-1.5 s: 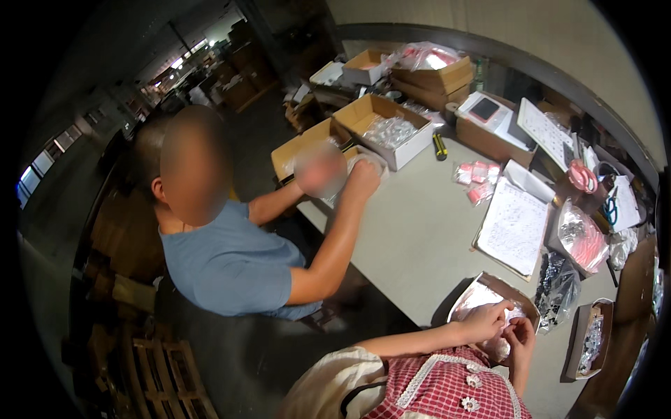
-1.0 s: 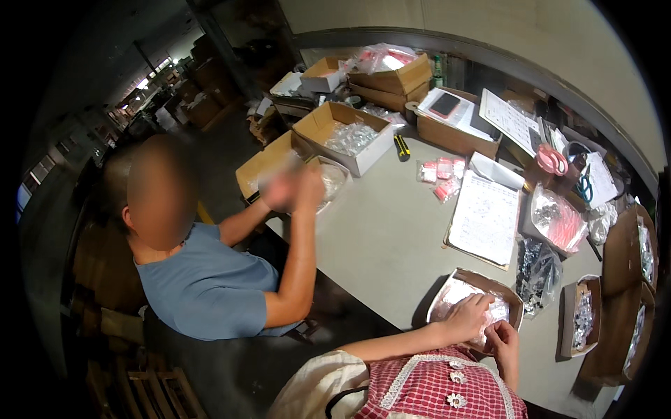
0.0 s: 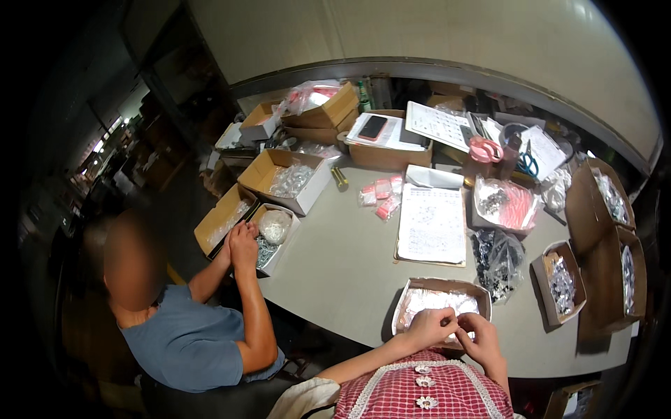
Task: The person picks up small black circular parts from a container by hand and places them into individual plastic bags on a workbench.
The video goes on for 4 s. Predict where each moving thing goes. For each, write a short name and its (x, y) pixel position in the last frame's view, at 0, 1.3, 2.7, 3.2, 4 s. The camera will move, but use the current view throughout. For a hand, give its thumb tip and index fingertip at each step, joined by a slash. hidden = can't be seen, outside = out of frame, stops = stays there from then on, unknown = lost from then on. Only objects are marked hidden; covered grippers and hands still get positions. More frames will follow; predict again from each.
small clear zip bag: (457, 325) (492, 328) (464, 334) (465, 335) (463, 344)
left hand: (456, 322)/(452, 321) (488, 329)/(483, 329) (463, 332)/(461, 334) (463, 334)/(459, 337) (462, 338)/(462, 338)
right hand: (458, 331)/(460, 322) (489, 330)/(494, 334) (467, 333)/(470, 330) (464, 340)/(465, 332) (465, 345)/(465, 335)

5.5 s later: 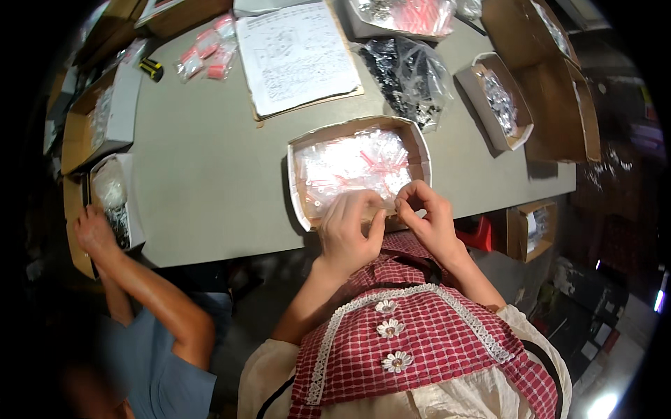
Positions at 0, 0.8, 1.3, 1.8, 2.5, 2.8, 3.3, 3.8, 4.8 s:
small clear zip bag: (387, 209) (408, 178) (399, 181) (392, 174) (394, 175) (393, 177) (382, 187) (386, 180) (385, 182)
small black circular part: hidden hidden hidden hidden (431, 127) (422, 159) hidden hidden hidden
small black circular part: hidden hidden hidden hidden hidden hidden hidden (423, 120) (421, 159)
left hand: (382, 211)/(378, 197) (405, 179)/(400, 163) (381, 177)/(378, 160) (397, 183)/(374, 183) (403, 180)/(380, 185) (401, 187)/(386, 184) (404, 188)/(398, 172) (409, 184)/(386, 186) (406, 187)/(389, 184)
right hand: (398, 204)/(401, 200) (416, 186)/(418, 176) (423, 180)/(421, 175) (412, 160)/(408, 154) (438, 126)/(430, 121) (433, 157)/(420, 147) (417, 192)/(398, 185) (426, 129)/(425, 122) (427, 163)/(424, 149)

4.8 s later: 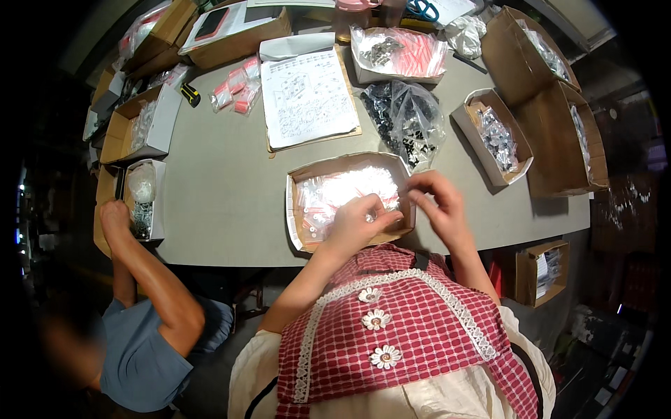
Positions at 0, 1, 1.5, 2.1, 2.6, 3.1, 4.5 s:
small clear zip bag: (375, 214) (386, 212) (383, 229) hidden hidden hidden hidden
small clear zip bag: hidden hidden hidden hidden (367, 212) (373, 217) (387, 207)
left hand: (394, 218)/(380, 215) (380, 207)/(379, 206) (379, 213)/(379, 219) (365, 209)/(356, 201) (365, 199)/(370, 199) (371, 205)/(370, 203) (385, 216)/(387, 193)
right hand: (414, 195)/(411, 182) (397, 208)/(396, 193) (385, 216)/(385, 220) (441, 179)/(439, 174) (380, 208)/(378, 193) (384, 211)/(384, 209) (393, 202)/(398, 196)

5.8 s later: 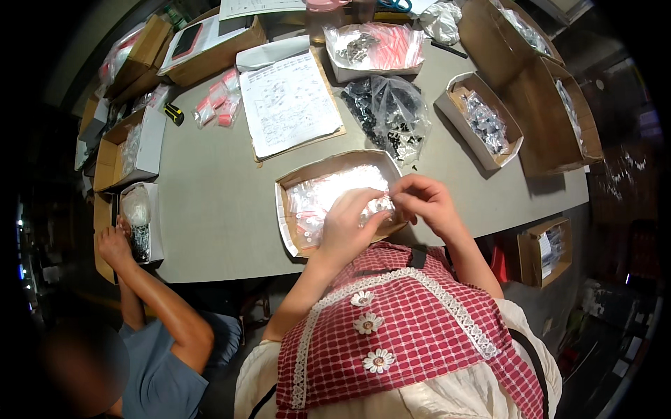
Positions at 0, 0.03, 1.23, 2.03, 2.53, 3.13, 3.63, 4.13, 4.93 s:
small clear zip bag: (377, 207) (377, 207) (370, 207) (375, 210) (371, 213) (372, 215) (374, 218) (370, 231) hidden
small black circular part: hidden hidden (407, 162) (378, 200) hidden hidden hidden hidden hidden
left hand: (384, 213)/(379, 195) (384, 213)/(379, 195) (378, 212)/(373, 196) (378, 212)/(374, 193) (371, 210)/(369, 195) (364, 205)/(361, 199) (366, 207)/(366, 205) (367, 212)/(367, 213) (353, 200)/(351, 203)
right hand: (400, 198)/(394, 193) (397, 199)/(390, 194) (408, 166)/(414, 165) (391, 203)/(390, 195) (382, 205)/(383, 198) (381, 204)/(383, 199) (382, 208)/(380, 200) (374, 213)/(380, 216) (398, 183)/(392, 175)

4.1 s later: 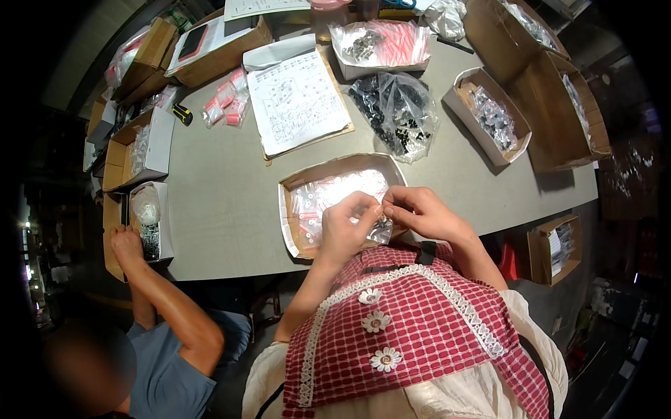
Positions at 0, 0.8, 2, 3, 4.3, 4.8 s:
small clear zip bag: hidden hidden (336, 186) (373, 200) stops
left hand: (377, 208)/(377, 209) (363, 196)/(362, 199) (340, 190)/(335, 175) (366, 192)/(360, 191) (379, 201)/(375, 184) (377, 201)/(371, 186)
right hand: (384, 209)/(390, 212) (408, 179)/(402, 171) (367, 150)/(361, 156) (382, 209)/(392, 209) (408, 150)/(417, 148) (418, 144)/(412, 140)

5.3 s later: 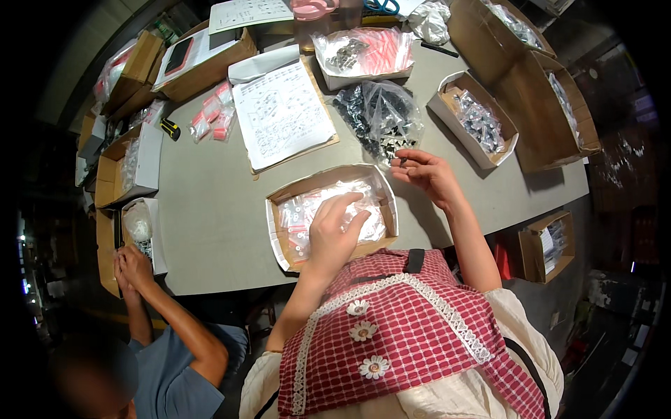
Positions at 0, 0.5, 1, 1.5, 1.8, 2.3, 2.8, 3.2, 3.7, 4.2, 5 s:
small clear zip bag: (359, 209) (364, 213) (362, 213) (328, 200) (307, 206) (312, 208) (327, 206) (337, 209) (356, 213) (359, 225) (391, 180)
small black circular part: (399, 160) (368, 195) hidden hidden hidden hidden hidden hidden hidden hidden hidden
left hand: (365, 215)/(359, 198) (370, 218)/(361, 198) (365, 215)/(358, 195) (334, 205)/(323, 188) (317, 206)/(304, 192) (319, 210)/(308, 195) (325, 214)/(319, 194) (331, 216)/(324, 192) (342, 201)/(346, 197) (352, 209)/(352, 214) (352, 208)/(348, 208)
right hand: (410, 169)/(398, 154) (391, 206)/(372, 187) (403, 186)/(386, 170) (397, 164)/(400, 161) (394, 175)/(397, 170) (343, 242)/(346, 232) (341, 206)/(333, 194) (350, 202)/(347, 197) (365, 195)/(361, 193) (358, 211)/(363, 214) (400, 181)/(395, 171)

